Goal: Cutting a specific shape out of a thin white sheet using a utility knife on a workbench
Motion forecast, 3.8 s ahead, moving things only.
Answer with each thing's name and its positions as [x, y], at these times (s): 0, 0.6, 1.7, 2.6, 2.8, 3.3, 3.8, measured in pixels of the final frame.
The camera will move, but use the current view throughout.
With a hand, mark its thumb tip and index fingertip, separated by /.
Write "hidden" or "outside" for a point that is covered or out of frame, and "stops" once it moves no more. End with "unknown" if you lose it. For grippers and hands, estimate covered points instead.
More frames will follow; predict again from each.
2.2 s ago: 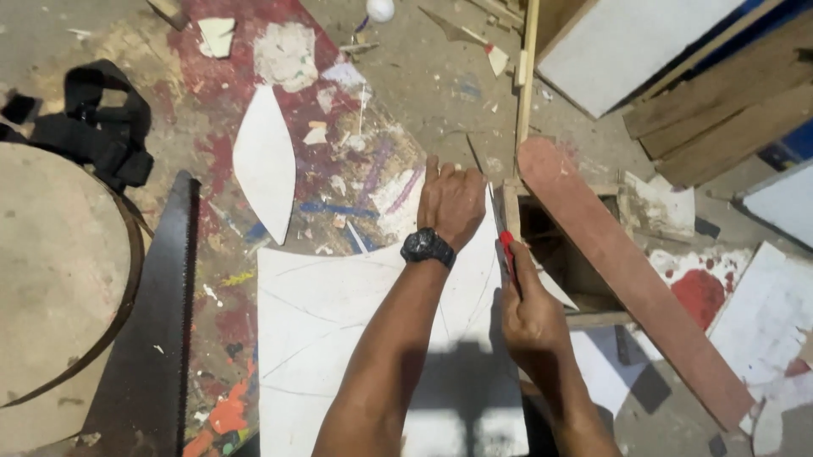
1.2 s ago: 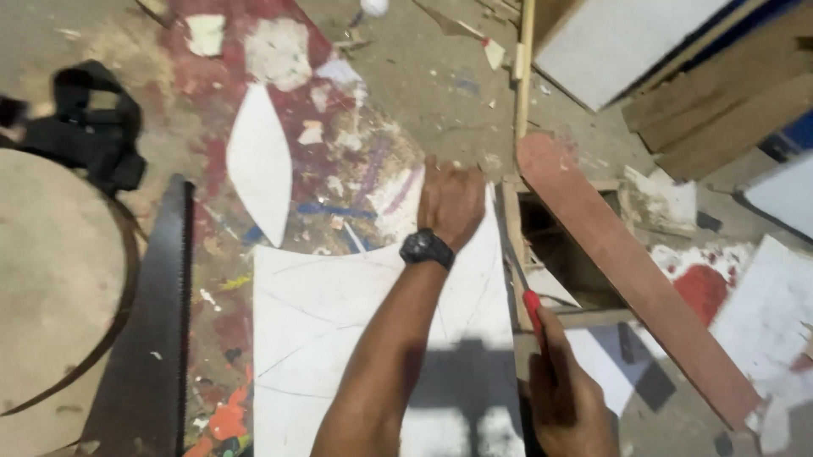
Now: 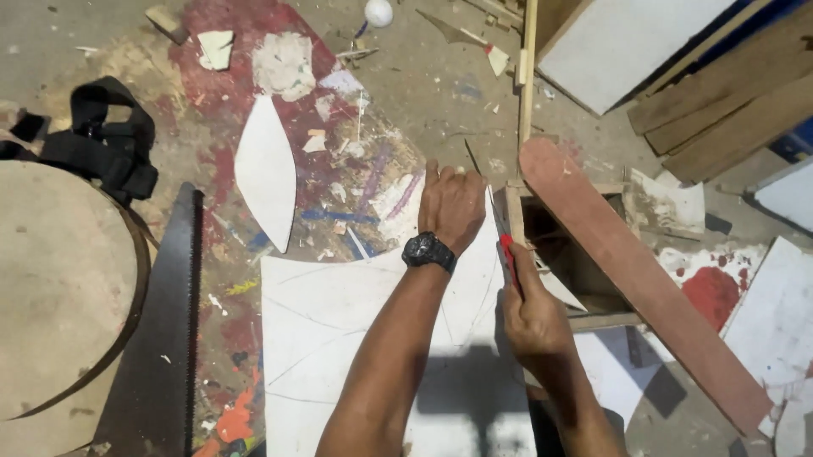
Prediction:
red-handled knife with thin blade: [506, 240] [509, 248] [507, 232] [508, 239] [507, 238] [519, 259] [515, 257]
right hand: [515, 288]/[508, 237] [515, 294]/[516, 243] [512, 269]/[523, 232] [515, 284]/[521, 239] [512, 275]/[522, 239] [529, 307]/[535, 267] [521, 312]/[526, 264]

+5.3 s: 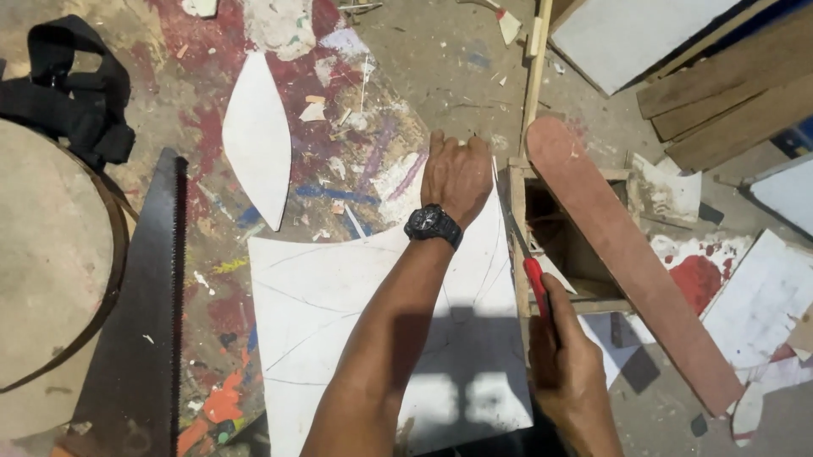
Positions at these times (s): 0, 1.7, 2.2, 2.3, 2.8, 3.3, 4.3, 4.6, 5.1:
red-handled knife with thin blade: [531, 265] [579, 314] [554, 361] [548, 365] [547, 367] [544, 342] [535, 276] [544, 302] [517, 221]
right hand: [540, 322]/[547, 276] [584, 381]/[598, 337] [556, 428]/[566, 385] stops

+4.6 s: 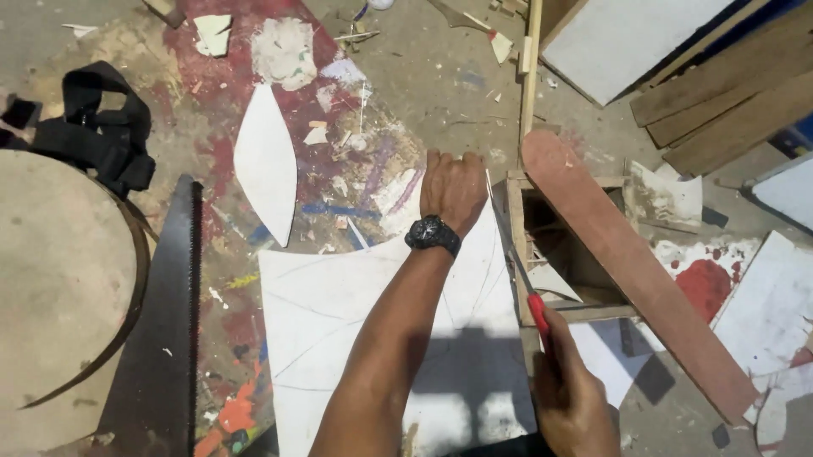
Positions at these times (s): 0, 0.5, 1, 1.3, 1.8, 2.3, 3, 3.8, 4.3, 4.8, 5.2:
red-handled knife with thin blade: [535, 302] [503, 226] [500, 228] [498, 219] [521, 274] [503, 235] [509, 240] [504, 233] [506, 235] [517, 255] [510, 262]
right hand: [540, 351]/[540, 304] [506, 268]/[507, 224] [509, 266]/[515, 227] [508, 258]/[514, 219] [532, 326]/[535, 283] [511, 283]/[507, 234] [521, 283]/[521, 240] [506, 269]/[505, 228] [515, 272]/[521, 232] [526, 304]/[533, 263] [520, 308]/[519, 256]

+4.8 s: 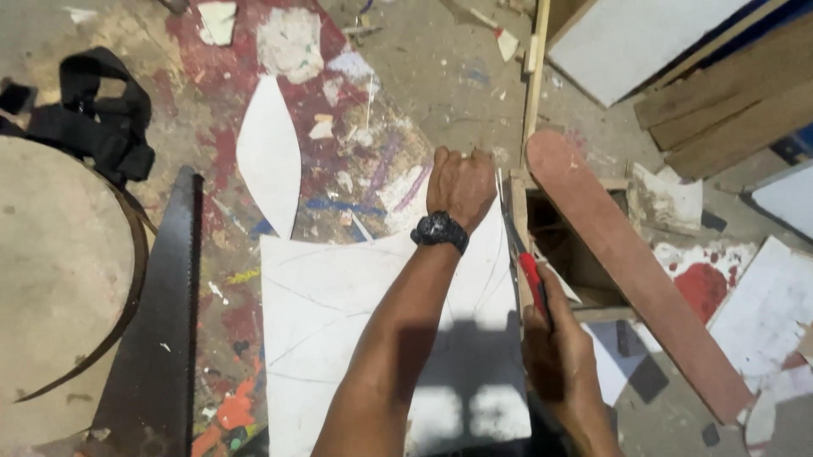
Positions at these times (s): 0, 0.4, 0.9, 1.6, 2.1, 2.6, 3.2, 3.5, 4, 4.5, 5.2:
red-handled knife with thin blade: [526, 260] [518, 267] [515, 254] [522, 275] [526, 296] [518, 284] [505, 248] [506, 257] [508, 257] [516, 261] [498, 219]
left hand: [473, 173]/[478, 188] [494, 164]/[485, 180] [473, 156]/[473, 171] [463, 163]/[472, 172] [463, 163]/[473, 172] [461, 163]/[472, 174] [464, 165]/[473, 177] [476, 167]/[474, 173] [466, 161]/[474, 173] [463, 168]/[473, 175] [472, 160]/[475, 171]
right hand: [534, 311]/[541, 269] [528, 314]/[527, 261] [526, 306]/[527, 254] [530, 323]/[538, 279] [538, 353]/[530, 296] [530, 349]/[528, 287] [512, 295]/[511, 245] [514, 305]/[521, 256] [514, 298]/[524, 254] [523, 316]/[528, 264] [507, 259]/[510, 220]

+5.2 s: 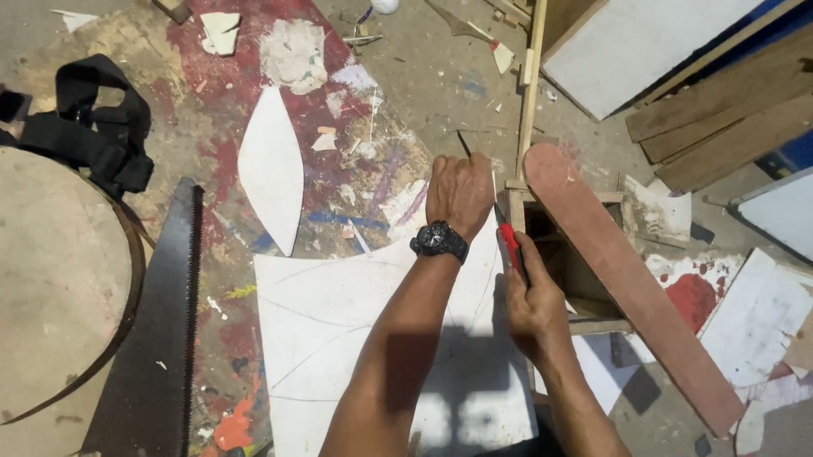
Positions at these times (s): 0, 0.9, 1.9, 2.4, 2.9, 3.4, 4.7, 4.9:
red-handled knife with thin blade: [506, 230] [509, 249] [508, 256] [511, 250] [514, 255] [527, 289] [513, 256] [518, 265]
large white sheet with pencil outlines: [391, 344] [392, 346] [391, 348] [411, 351] [406, 343] [406, 353] stops
right hand: [514, 271]/[517, 232] [515, 291]/[515, 244] [516, 304]/[513, 254] [519, 298]/[520, 252] [517, 300]/[527, 259] [535, 333]/[540, 286] [523, 303]/[522, 254] [524, 304]/[531, 259]

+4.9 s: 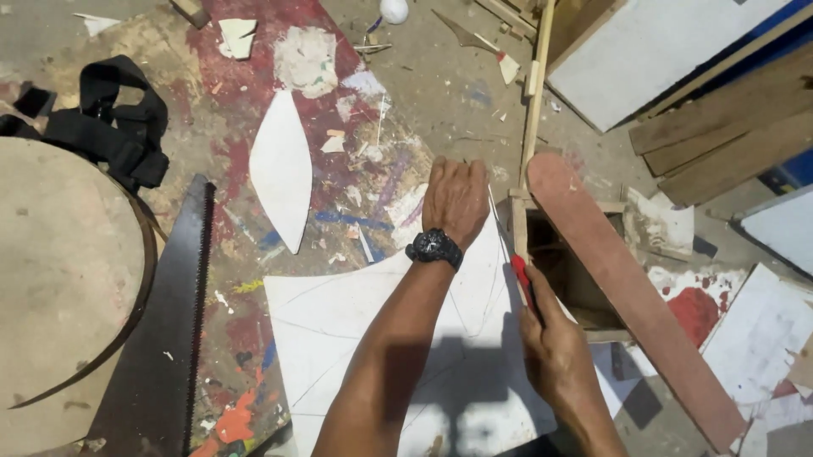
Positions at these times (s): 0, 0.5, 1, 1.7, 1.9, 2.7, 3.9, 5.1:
red-handled knife with thin blade: [517, 263] [519, 258] [519, 264] [539, 302] [546, 329] [518, 246] [511, 258] [533, 288]
large white sheet with pencil outlines: [409, 348] [409, 343] [405, 348] [403, 340] [402, 342] [426, 352] [422, 359] [417, 349]
left hand: [477, 175]/[479, 182] [482, 171]/[479, 176] [483, 174]/[480, 180] [473, 176]/[479, 180] [478, 172]/[479, 181] [488, 173]/[480, 176] [503, 176]/[484, 182] [471, 176]/[482, 170]
right hand: [522, 300]/[529, 258] [528, 301]/[534, 261] [533, 306]/[535, 264] [551, 360]/[552, 308] [559, 390]/[554, 330] [525, 292]/[521, 246] [523, 305]/[522, 257] [546, 344]/[546, 300]

